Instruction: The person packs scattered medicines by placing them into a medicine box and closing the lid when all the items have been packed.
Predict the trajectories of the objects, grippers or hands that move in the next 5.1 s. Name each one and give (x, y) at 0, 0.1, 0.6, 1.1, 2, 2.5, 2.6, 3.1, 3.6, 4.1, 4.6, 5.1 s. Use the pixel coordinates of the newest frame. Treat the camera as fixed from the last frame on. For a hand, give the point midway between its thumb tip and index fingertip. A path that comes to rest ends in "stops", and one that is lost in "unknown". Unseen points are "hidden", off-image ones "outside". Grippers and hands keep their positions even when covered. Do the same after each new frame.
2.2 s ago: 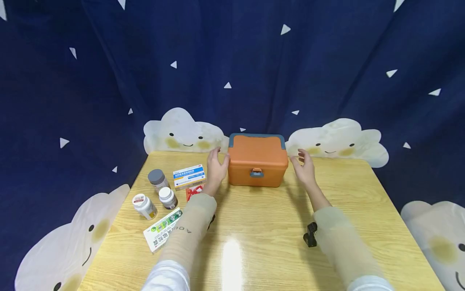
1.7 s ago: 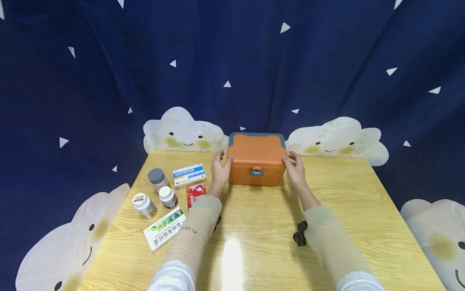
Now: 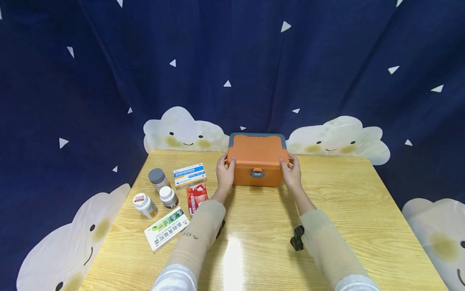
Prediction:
orange medicine box with hinged lid: (257, 160) (257, 160) (257, 162) (258, 165) (259, 173) (259, 179) (259, 180) (260, 185) (260, 191) (261, 194) stops
left hand: (233, 155) (233, 155) (233, 158) (233, 162) (232, 172) (232, 178) (232, 179) (231, 185) (232, 191) (232, 195) stops
right hand: (286, 156) (286, 157) (287, 159) (288, 163) (290, 173) (291, 178) (291, 179) (293, 186) (294, 192) (295, 197) stops

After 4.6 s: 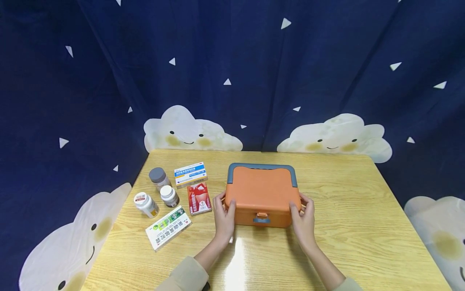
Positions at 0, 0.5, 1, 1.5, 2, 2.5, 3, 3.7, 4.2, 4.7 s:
left hand: (233, 196) (232, 196) (233, 192) (235, 193) (236, 193) (237, 192) (236, 190) (237, 186) (238, 181) (239, 177)
right hand: (297, 198) (297, 198) (296, 198) (293, 197) (293, 197) (292, 196) (292, 194) (293, 189) (294, 185) (299, 181)

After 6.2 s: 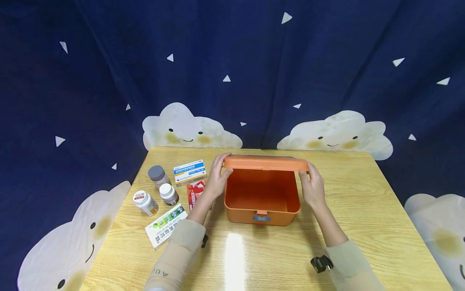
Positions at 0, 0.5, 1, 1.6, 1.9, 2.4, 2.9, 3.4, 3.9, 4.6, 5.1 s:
orange medicine box with hinged lid: (264, 189) (264, 187) (264, 183) (264, 180) (263, 178) (262, 175) (261, 174) (261, 175) (261, 182) stops
left hand: (233, 161) (231, 152) (230, 147) (230, 146) (231, 148) (230, 150) (232, 152) (233, 156) stops
right hand: (302, 165) (304, 157) (303, 151) (299, 150) (296, 150) (292, 151) (289, 154) (289, 159) (289, 165) stops

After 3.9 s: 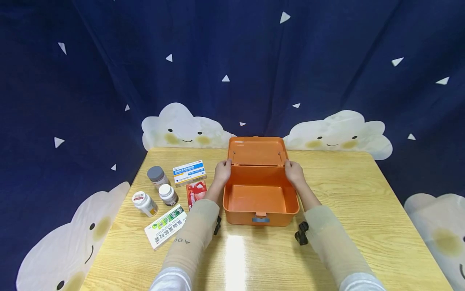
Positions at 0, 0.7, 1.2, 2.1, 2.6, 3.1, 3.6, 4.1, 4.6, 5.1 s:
left hand: (233, 160) (233, 159) (232, 158) (233, 159) (233, 159) (233, 159) (233, 159) (229, 160) (226, 169) (220, 182)
right hand: (289, 165) (288, 163) (288, 164) (289, 166) (292, 182) (295, 185) stops

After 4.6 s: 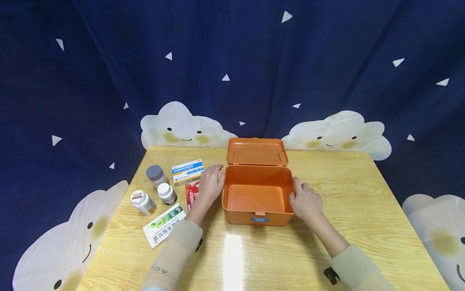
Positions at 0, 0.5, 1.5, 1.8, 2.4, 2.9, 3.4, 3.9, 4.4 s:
left hand: (226, 169) (219, 181) (192, 208) (188, 212) (181, 218) (177, 219) (177, 218) (177, 217) (181, 213)

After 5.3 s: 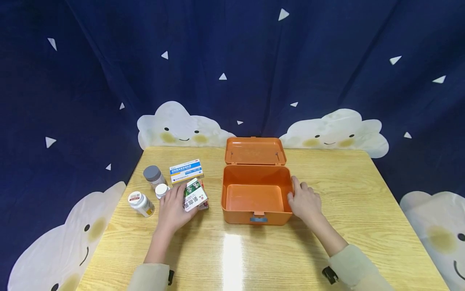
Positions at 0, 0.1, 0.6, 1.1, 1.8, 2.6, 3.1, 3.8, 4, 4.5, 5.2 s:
white and green medicine carton: (183, 200) (187, 197) (197, 186) (212, 178) (232, 177) (251, 177) (258, 181) (263, 187) (263, 188) (264, 191) (264, 193)
left hand: (195, 195) (198, 194) (208, 182) (223, 176) (242, 175) (261, 177) (269, 183) (274, 190) (274, 191) (275, 194) (274, 196)

